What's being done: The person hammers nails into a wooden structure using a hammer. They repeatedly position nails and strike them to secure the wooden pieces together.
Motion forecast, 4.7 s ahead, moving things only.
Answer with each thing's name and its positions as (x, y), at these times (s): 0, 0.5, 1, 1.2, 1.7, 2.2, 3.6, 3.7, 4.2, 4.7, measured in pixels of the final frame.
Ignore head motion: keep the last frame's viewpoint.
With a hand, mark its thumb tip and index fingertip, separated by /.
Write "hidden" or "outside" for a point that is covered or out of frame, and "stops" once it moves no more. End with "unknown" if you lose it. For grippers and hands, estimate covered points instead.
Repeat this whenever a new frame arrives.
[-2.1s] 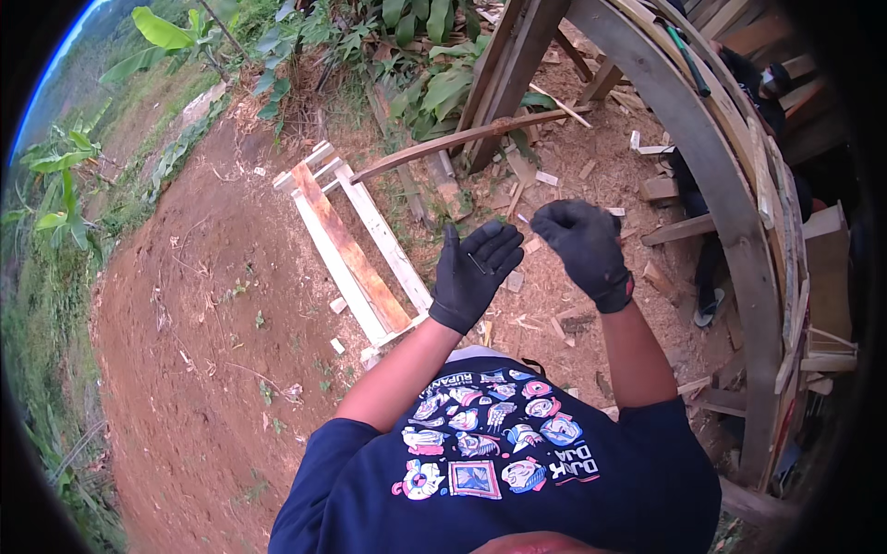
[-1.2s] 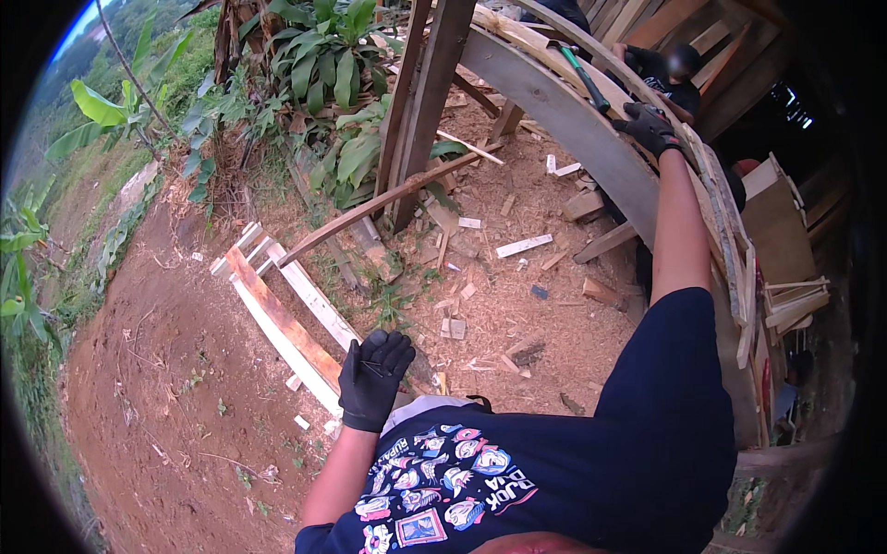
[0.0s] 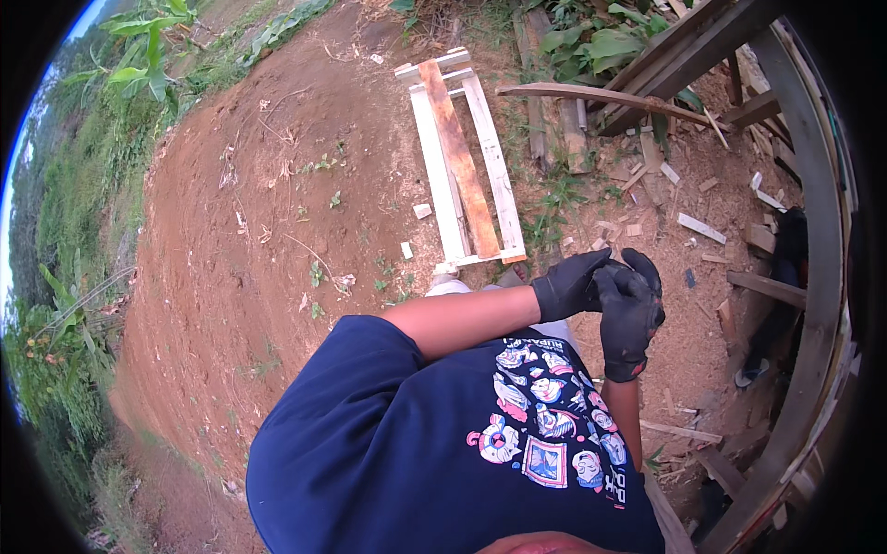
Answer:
left hand: (605, 250)/(623, 267) (542, 292)/(532, 320) (505, 303)/(485, 296) (520, 339)/(505, 329) (548, 435)/(548, 433) (572, 398)/(569, 393) (546, 492)/(541, 490) (524, 480)/(522, 478) outside/(644, 545) (739, 521)/(760, 513)
right hand: (603, 275)/(608, 270) (573, 363)/(588, 360) (373, 424)/(369, 425) (369, 409)/(358, 406) (403, 456)/(393, 449) (428, 481)/(424, 476) outside outside outside outside

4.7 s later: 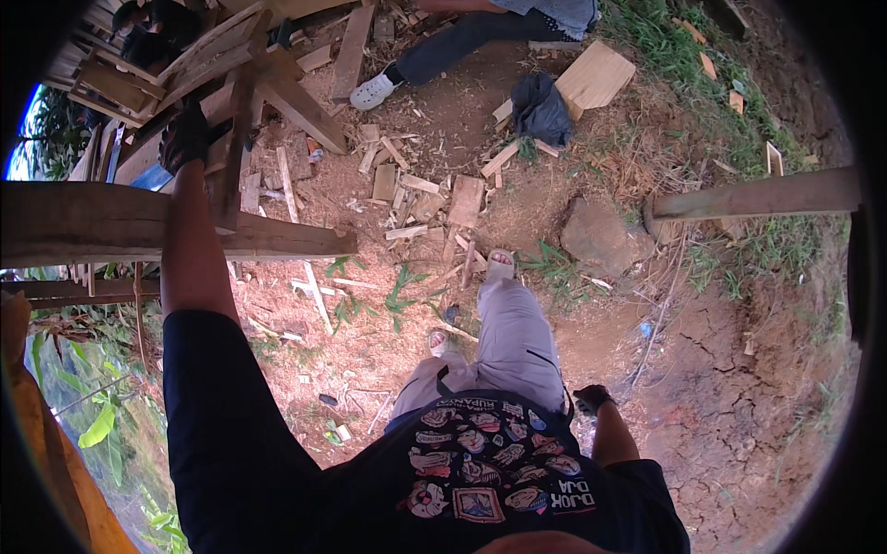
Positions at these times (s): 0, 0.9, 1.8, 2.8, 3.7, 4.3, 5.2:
bunch of small metal nails: hidden hidden hidden hidden (452, 413) (463, 435) hidden
left hand: (216, 122)/(188, 103) (132, 196)/(130, 182) (120, 196)/(121, 181) (174, 176)/(172, 158) (413, 407)/(458, 388) (434, 419)/(464, 401) (370, 494)/(377, 483)
right hand: (572, 391)/(575, 401) (526, 131)/(521, 118) (533, 138)/(533, 134) (597, 139)/(595, 136) (470, 428)/(467, 420) (475, 442)/(474, 433) (379, 498)/(388, 494)

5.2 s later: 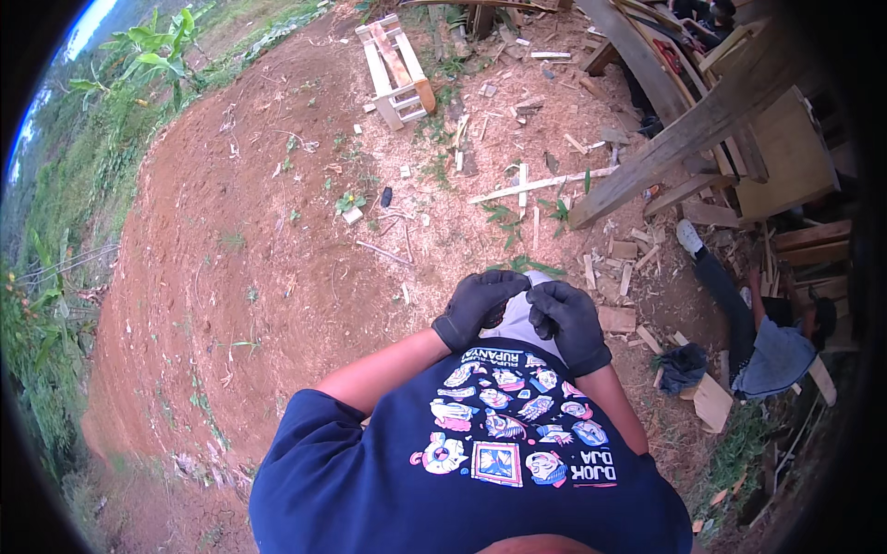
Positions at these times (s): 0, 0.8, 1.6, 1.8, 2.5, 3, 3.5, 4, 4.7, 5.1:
green-handled claw hammer: hidden hidden hidden hidden outside outside outside (425, 48) (416, 62) (408, 66)
left hand: (519, 280)/(525, 286) (393, 132)/(400, 135) (317, 114)/(320, 117) (314, 141)/(313, 145) (314, 124)/(309, 131) (321, 115)/(315, 123) (323, 109)/(318, 117) (358, 109)/(356, 117) (387, 95)/(385, 99) (388, 99)/(387, 102)
right hand: (538, 293)/(533, 302) (405, 134)/(412, 143) (409, 46)/(415, 49) (458, 11)/(466, 15) outside outside outside (424, 58)/(422, 61) (406, 66)/(413, 67) (399, 69)/(403, 70)

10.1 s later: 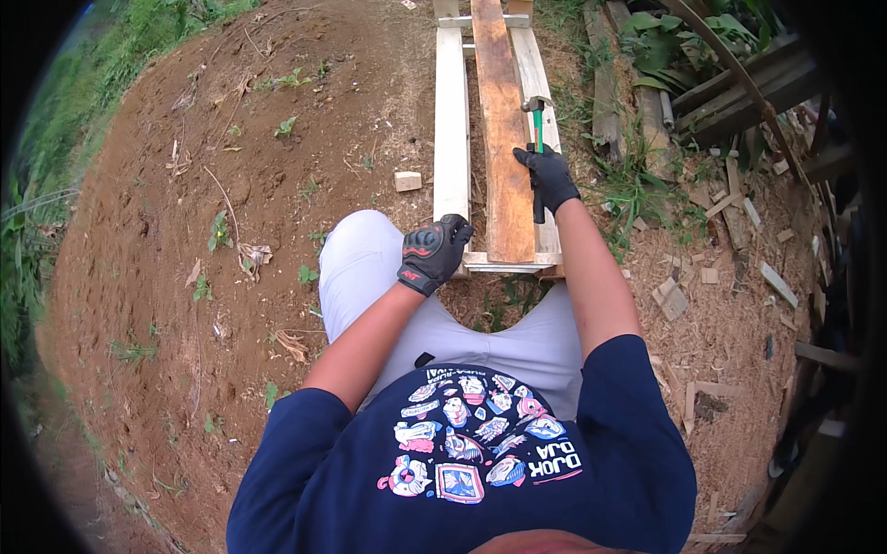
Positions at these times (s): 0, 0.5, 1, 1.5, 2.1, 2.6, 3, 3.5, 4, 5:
green-handled claw hammer: (539, 152) (537, 153) (538, 153) (538, 154) (589, 138) (609, 264) stops
left hand: (468, 231)/(461, 233) (469, 230)/(461, 232) (469, 231)/(460, 232) (468, 231)/(461, 231) (468, 231)/(463, 229) (529, 233)/(524, 227) (535, 231)/(531, 226) (546, 231)/(538, 228) (541, 232)/(534, 234) (539, 240)/(534, 236)
right hand: (514, 151)/(523, 151) (513, 153)/(523, 152) (514, 153)/(524, 152) (513, 152)/(523, 151) (577, 124)/(570, 121) (589, 254)/(594, 251) (576, 259)/(594, 246) stops

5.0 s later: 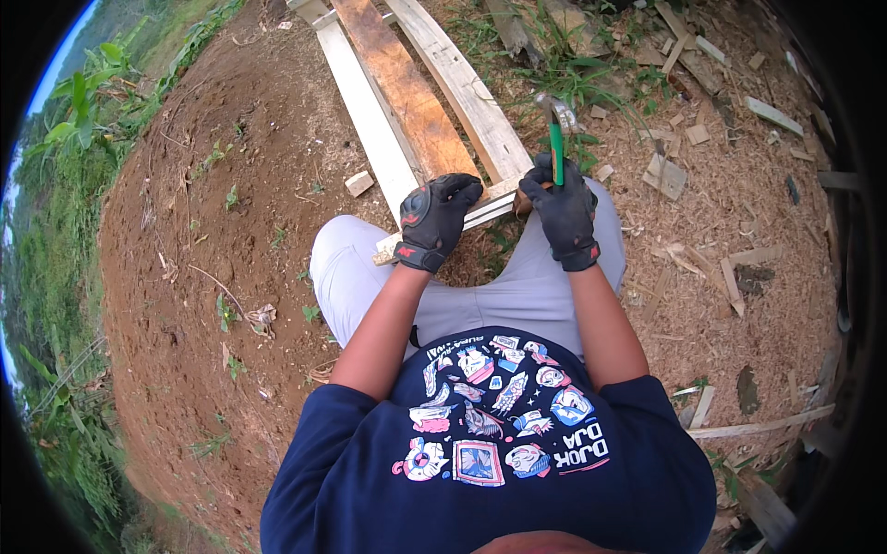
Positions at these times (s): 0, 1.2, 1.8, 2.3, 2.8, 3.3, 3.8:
green-handled claw hammer: (559, 173) (562, 171) (551, 216) (532, 225) (543, 218) (534, 226) (573, 232)
left hand: (475, 188)/(474, 186) (475, 192)/(473, 185) (485, 194)/(483, 187) (486, 197)/(484, 189) (487, 196)/(485, 189) (488, 198)/(484, 190) (452, 185)/(457, 180)
right hand: (526, 184)/(542, 162) (532, 179)/(543, 158) (554, 237)/(547, 212) (537, 239)/(536, 211) (536, 241)/(538, 213) (534, 240)/(539, 219) (564, 245)/(565, 233)

